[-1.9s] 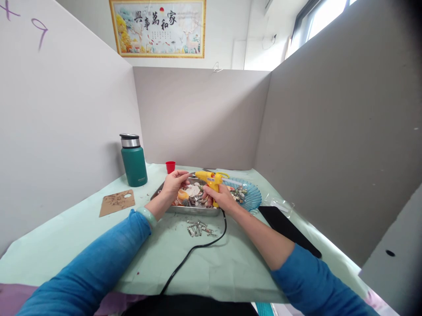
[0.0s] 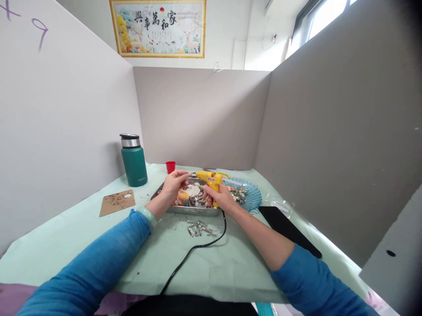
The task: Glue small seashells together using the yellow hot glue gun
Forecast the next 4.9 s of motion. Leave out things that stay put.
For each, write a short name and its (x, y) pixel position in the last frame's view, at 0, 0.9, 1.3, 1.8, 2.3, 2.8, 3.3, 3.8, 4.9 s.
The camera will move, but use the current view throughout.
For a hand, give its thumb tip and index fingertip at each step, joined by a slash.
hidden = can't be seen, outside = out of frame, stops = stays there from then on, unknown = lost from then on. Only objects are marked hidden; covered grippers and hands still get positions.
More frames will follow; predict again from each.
yellow hot glue gun: (214, 180) (212, 180) (214, 180) (213, 180) (221, 175) stops
small seashell piece: (190, 174) (190, 175) (191, 175) (190, 175) (198, 181) (204, 188) (202, 185) (201, 185) (205, 188)
left hand: (191, 175)/(187, 174) (192, 175)/(188, 174) (191, 175)/(188, 174) (191, 175)/(187, 174) (199, 181)/(196, 181) (204, 189)/(202, 188) (200, 184)/(202, 182) (201, 184)/(201, 182) (206, 188)/(204, 186)
right hand: (204, 187)/(204, 197) (203, 188)/(204, 198) (204, 186)/(204, 196) (203, 187)/(204, 197) (211, 179)/(211, 181) (206, 188)/(207, 184) (209, 184)/(211, 180) stops

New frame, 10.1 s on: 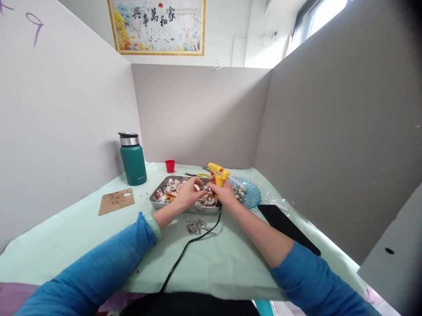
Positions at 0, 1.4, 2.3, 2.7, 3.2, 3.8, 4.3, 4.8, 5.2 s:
left hand: (206, 192)/(203, 187) (206, 186)/(202, 185) (204, 182)/(201, 184) (204, 186)/(203, 184) (204, 183)/(202, 183) (204, 184)/(201, 186) (205, 184)/(200, 187) (203, 186)/(201, 189) (206, 205)/(204, 202)

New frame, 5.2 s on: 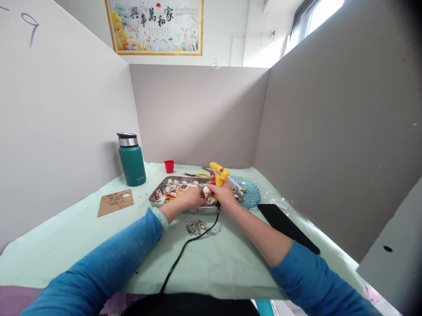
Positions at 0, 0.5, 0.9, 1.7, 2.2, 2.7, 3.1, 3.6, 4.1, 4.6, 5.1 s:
yellow hot glue gun: (220, 174) (220, 174) (220, 174) (219, 175) (217, 175) (217, 175) (218, 175) (218, 175) (218, 174) (212, 180) (212, 180)
small seashell piece: (202, 187) (204, 188) (202, 185) (203, 186) (203, 186) (204, 186) (204, 185) (204, 185) (195, 179) (191, 178) (191, 178)
left hand: (206, 205)/(204, 202) (206, 194)/(203, 191) (204, 190)/(203, 184) (206, 190)/(203, 184) (206, 191)/(202, 186) (206, 189)/(204, 185) (205, 186)/(203, 184) (205, 187)/(204, 187) (198, 180)/(195, 181) (193, 178)/(190, 179) (193, 177)/(189, 178)
right hand: (208, 185)/(210, 179) (208, 185)/(212, 179) (209, 185)/(213, 178) (208, 186)/(211, 180) (206, 188)/(208, 180) (207, 188)/(208, 180) (207, 185)/(210, 179) (207, 185)/(209, 179) (209, 179)/(207, 184) (203, 188)/(203, 196) (203, 188)/(203, 196)

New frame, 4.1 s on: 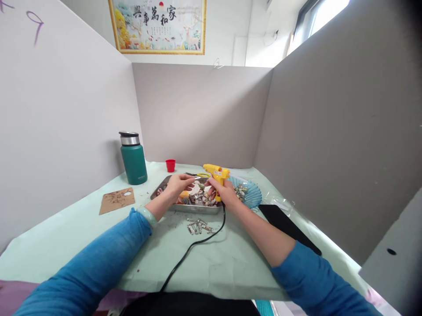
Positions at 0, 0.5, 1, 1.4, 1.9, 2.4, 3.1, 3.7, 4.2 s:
yellow hot glue gun: (218, 174) (212, 179) stops
right hand: (209, 179)/(207, 183) (204, 187)/(204, 195) stops

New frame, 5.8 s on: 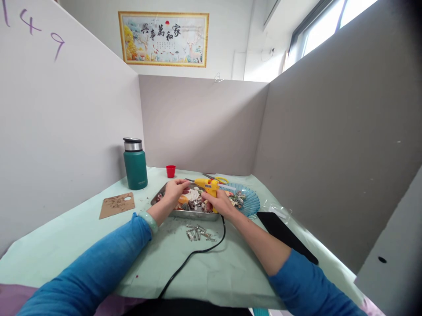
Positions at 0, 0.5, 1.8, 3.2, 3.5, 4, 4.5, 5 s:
yellow hot glue gun: (210, 186) (210, 187) (210, 187) (220, 180) stops
small seashell piece: (191, 182) (191, 183) (191, 183) (203, 188) (205, 189) (203, 188) (204, 189) (205, 192)
left hand: (194, 182)/(190, 183) (194, 183)/(190, 183) (193, 182)/(190, 183) (204, 189)/(204, 188) (205, 191)/(206, 190) (205, 192)/(203, 188) (206, 192)/(203, 190) (206, 194)/(205, 193)
right hand: (202, 193)/(202, 202) (202, 194)/(203, 202) (201, 194)/(202, 202) (209, 187)/(210, 187) (207, 191)/(208, 187) (209, 189)/(211, 185) (209, 190)/(210, 186) (206, 191)/(208, 187)

